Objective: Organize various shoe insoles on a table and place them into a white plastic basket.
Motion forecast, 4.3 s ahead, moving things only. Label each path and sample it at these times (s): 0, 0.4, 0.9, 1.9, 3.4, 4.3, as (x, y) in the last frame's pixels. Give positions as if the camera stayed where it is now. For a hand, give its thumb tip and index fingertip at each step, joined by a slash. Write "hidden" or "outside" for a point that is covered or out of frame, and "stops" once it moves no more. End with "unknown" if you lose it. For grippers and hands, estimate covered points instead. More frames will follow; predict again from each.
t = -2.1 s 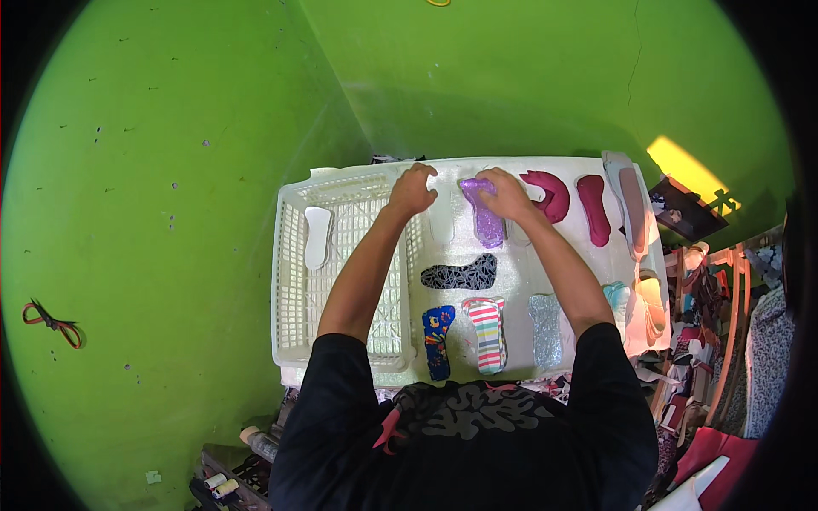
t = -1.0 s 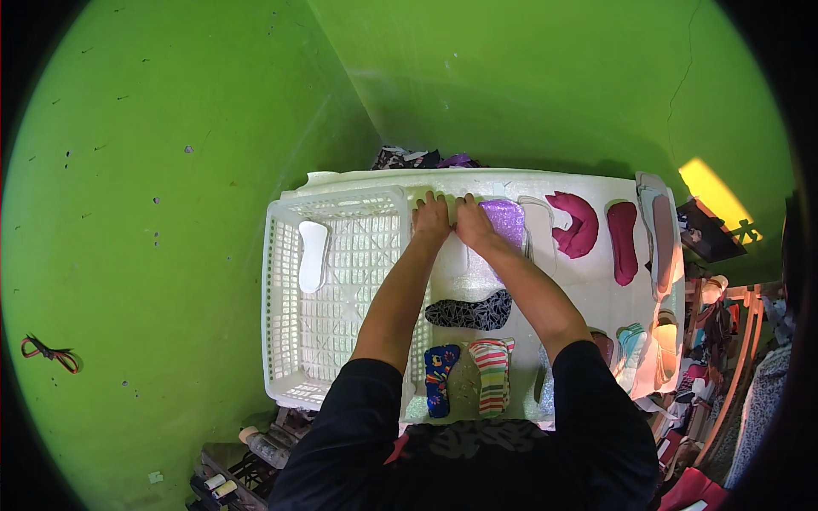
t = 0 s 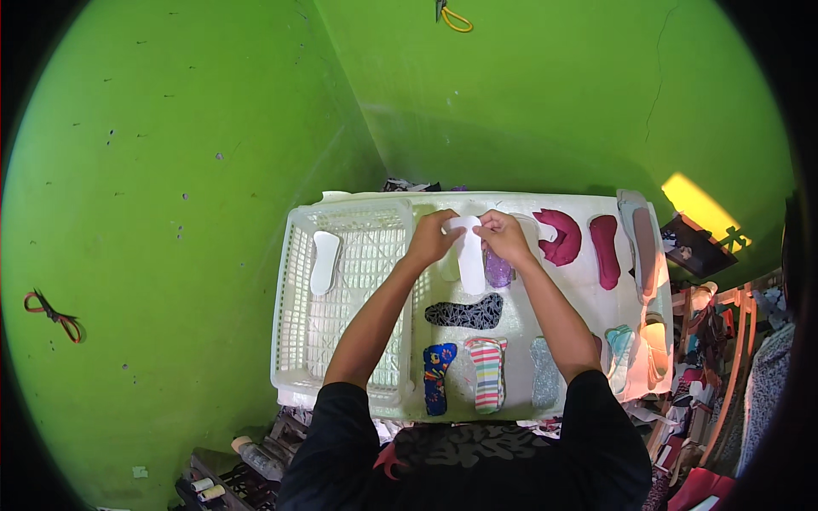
white insole: (470, 253) (456, 291) (410, 332) (333, 286) (326, 263) (322, 261)
left hand: (460, 232)/(457, 225) (450, 258)/(449, 257) (416, 289)/(412, 283) (332, 306)/(327, 300) (342, 301)/(333, 289) (357, 231)/(353, 217)
right hand: (475, 229)/(477, 229) (473, 250)/(477, 247) (435, 282)/(431, 270) (362, 251)/(356, 250) (352, 256)/(338, 247) (443, 221)/(436, 206)

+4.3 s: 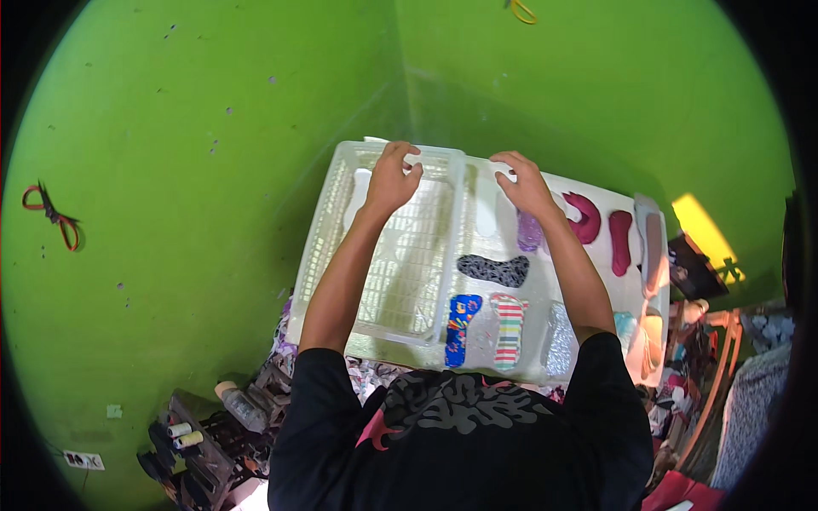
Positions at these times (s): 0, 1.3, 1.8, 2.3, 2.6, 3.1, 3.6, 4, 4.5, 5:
white insole: (487, 206) (487, 206) (487, 206) (487, 206) (492, 215) (513, 208) (495, 232) (468, 240) (417, 234) (376, 214)
left hand: (420, 168)/(418, 154) (484, 201)/(484, 184) (484, 211)/(473, 186) (482, 204)/(476, 185) (484, 201)/(481, 188) (502, 199)/(500, 191) (476, 244)/(474, 232) (447, 260)/(443, 237) (402, 268)/(398, 260) (377, 243)/(375, 237)
right hand: (501, 175)/(495, 161) (513, 201)/(512, 187) (489, 206)/(493, 192) (490, 199)/(491, 191) (492, 200)/(492, 196) (519, 201)/(525, 205) (506, 209)/(510, 197) (488, 204)/(493, 192) (446, 196)/(442, 192) (401, 191)/(397, 190)

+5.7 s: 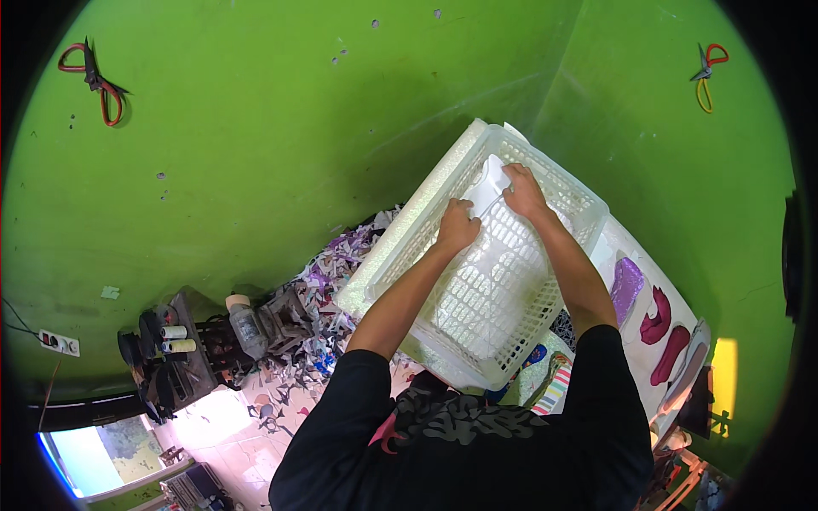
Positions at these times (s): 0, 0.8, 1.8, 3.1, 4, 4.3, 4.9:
white insole: hidden hidden (598, 276) (598, 276) (592, 280) (613, 282) (608, 314)
left hand: (474, 221)/(470, 208) (467, 236)/(466, 218) (563, 209)/(567, 189) (583, 263)/(593, 246) (584, 257)/(592, 239) (597, 258)/(596, 248) (601, 272)/(600, 261)
right hand: (509, 189)/(504, 169) (502, 207)/(489, 181) (634, 268)/(637, 249) (604, 272)/(609, 259) (593, 260)/(596, 251) (609, 258)/(613, 255) (620, 283)/(626, 274)

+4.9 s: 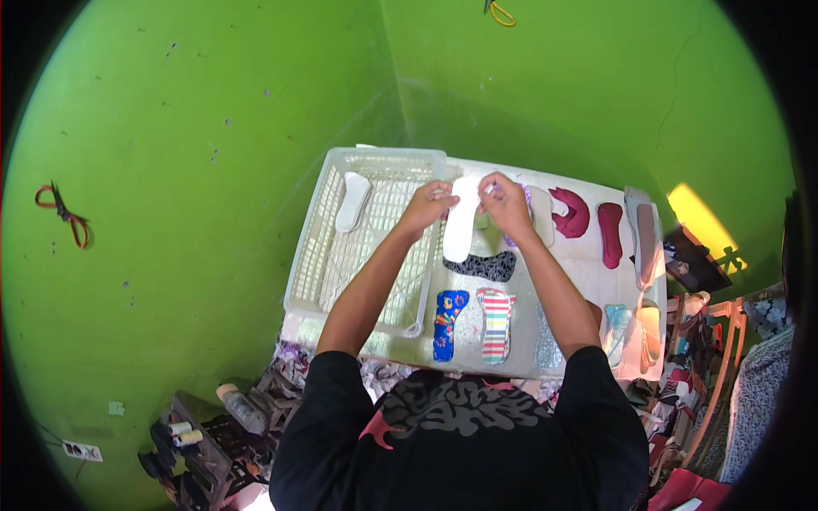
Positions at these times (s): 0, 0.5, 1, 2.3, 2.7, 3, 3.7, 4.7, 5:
white insole: (461, 218) (436, 208) (392, 226) (355, 199) stops
left hand: (458, 199)/(455, 193) (424, 223)/(428, 207) (388, 258)/(390, 249) (360, 234)/(353, 224) (360, 245)/(358, 228) (361, 245)/(360, 225) (385, 190)/(382, 176) (475, 200)/(474, 188) (477, 202)/(474, 189)
right hand: (481, 198)/(481, 187) (460, 173)/(456, 168) (418, 200)/(414, 196) (379, 193)/(371, 179) (378, 209)/(363, 196) (383, 209)/(362, 195) (470, 183)/(464, 172) (514, 211)/(515, 197) (494, 206)/(493, 192)

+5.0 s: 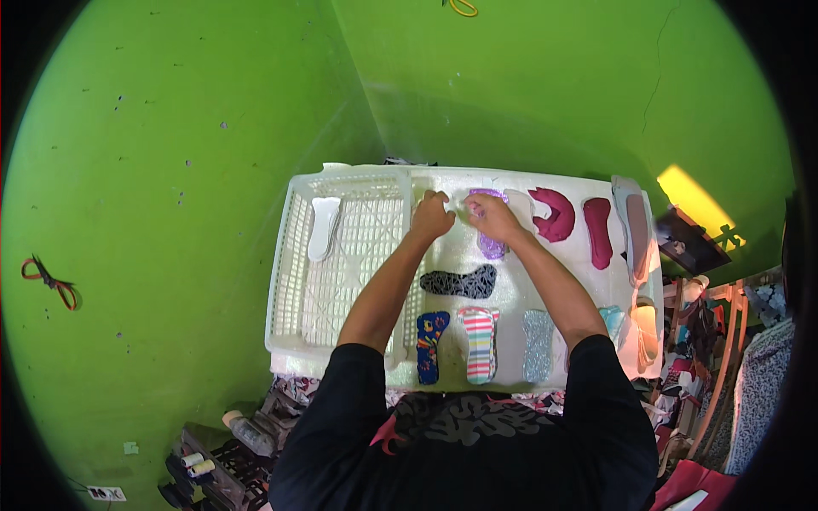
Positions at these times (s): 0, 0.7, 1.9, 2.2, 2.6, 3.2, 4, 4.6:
white insole: (446, 230) (446, 230) (456, 227) (465, 232) (451, 252) (432, 280) (347, 266) (331, 222)
left hand: (453, 214)/(450, 200) (448, 214)/(439, 191) (453, 214)/(451, 201) (453, 224)/(449, 222) (448, 269)/(446, 257) (424, 310)/(416, 285) (352, 304)/(344, 291) (334, 251)/(331, 242)
right hand: (472, 218)/(470, 203) (455, 211)/(457, 194) (461, 207)/(461, 204) (476, 218)/(479, 216) (473, 225)/(478, 221) (456, 252)/(454, 245) (369, 235)/(364, 233) (350, 211)/(343, 202)

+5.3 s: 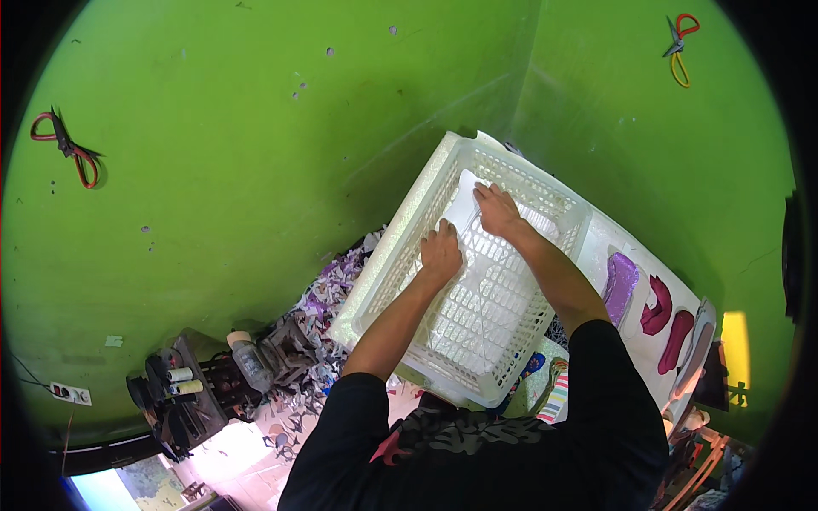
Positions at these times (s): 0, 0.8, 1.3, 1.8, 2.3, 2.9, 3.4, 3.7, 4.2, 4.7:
white insole: hidden hidden (597, 284) (597, 284) (597, 284) (591, 270) (618, 287) (643, 320) (631, 415) (597, 451)
left hand: (452, 250)/(449, 228) (518, 240)/(521, 220) (586, 271)/(591, 256) (591, 268)/(594, 251) (570, 259)/(571, 229) (570, 260)/(574, 230) (589, 265)/(589, 251) (606, 287)/(608, 276) (601, 338)/(621, 305) (577, 354)/(593, 322)
right hand: (488, 214)/(479, 192) (598, 266)/(594, 254) (643, 321)/(647, 307) (624, 292)/(629, 279) (588, 260)/(594, 244) (578, 253)/(583, 232) (601, 254)/(600, 255) (623, 283)/(625, 276) (618, 331)/(620, 319) (594, 346)/(599, 326)

